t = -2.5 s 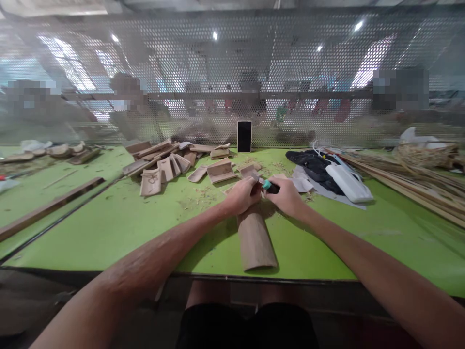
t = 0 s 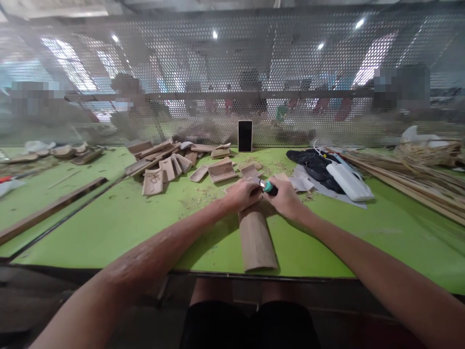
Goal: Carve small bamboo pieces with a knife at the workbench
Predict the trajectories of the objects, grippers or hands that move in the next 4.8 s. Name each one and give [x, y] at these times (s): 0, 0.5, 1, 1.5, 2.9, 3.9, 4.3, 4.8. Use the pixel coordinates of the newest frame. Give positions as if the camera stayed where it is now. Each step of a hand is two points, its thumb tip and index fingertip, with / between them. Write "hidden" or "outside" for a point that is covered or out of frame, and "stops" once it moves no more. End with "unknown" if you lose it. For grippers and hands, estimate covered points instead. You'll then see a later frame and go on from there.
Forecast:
utility knife with teal and black handle: [268, 187] [271, 181] [281, 174] [274, 180] [273, 183] [271, 184] stops
left hand: [258, 193]/[255, 198] [259, 187]/[259, 190] [257, 182]/[256, 186] [263, 186]/[264, 186] [258, 193]/[262, 192] [260, 192]/[263, 190] [262, 192]/[260, 195] [262, 193]/[261, 194]
right hand: [265, 194]/[270, 194] [266, 186]/[269, 188] [275, 174]/[279, 181] [266, 185]/[273, 189] [265, 187]/[270, 190] [267, 189]/[270, 191] [266, 190]/[269, 193] [267, 193]/[267, 194]

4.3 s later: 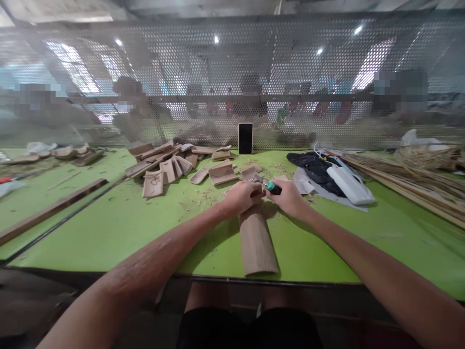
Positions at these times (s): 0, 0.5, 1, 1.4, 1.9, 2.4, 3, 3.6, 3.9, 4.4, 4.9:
small curved bamboo piece: [257, 188] [258, 190] [259, 189] [258, 188] [257, 188] [255, 186] [257, 184] [258, 185] [258, 186] [251, 182] [249, 184]
left hand: [262, 194]/[261, 197] [262, 195]/[261, 197] [263, 193]/[261, 196] [264, 195]/[265, 193] [259, 196]/[261, 196] [256, 192]/[257, 196] [265, 196]/[265, 189] [263, 193]/[264, 192] [261, 192]/[262, 193] [254, 193]/[254, 189] [250, 190]/[250, 191]

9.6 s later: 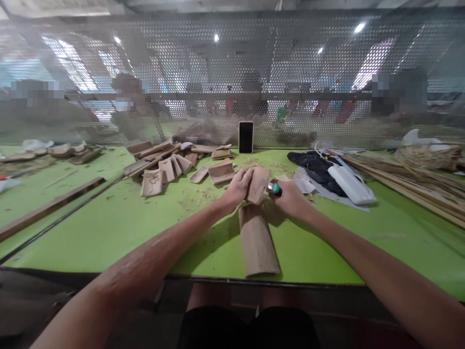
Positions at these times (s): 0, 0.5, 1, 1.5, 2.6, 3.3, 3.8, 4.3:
utility knife with teal and black handle: [275, 189] [266, 198] [267, 197] [276, 186] [266, 195] [260, 193] [281, 177] [271, 192]
small curved bamboo piece: [257, 185] [250, 178] [251, 179] [257, 185] [252, 181] [248, 182] [244, 185] [233, 180]
left hand: [252, 169]/[257, 174] [245, 163]/[250, 169] [246, 165]/[252, 171] [254, 170]/[260, 173] [250, 168]/[256, 175] [257, 170]/[250, 181] [260, 176]/[252, 178] unknown
right hand: [271, 194]/[270, 195] [266, 204]/[267, 206] [267, 203]/[266, 204] [272, 193]/[274, 194] [267, 201]/[265, 199] [265, 200]/[261, 195] [276, 181]/[280, 180] [270, 198]/[271, 193]

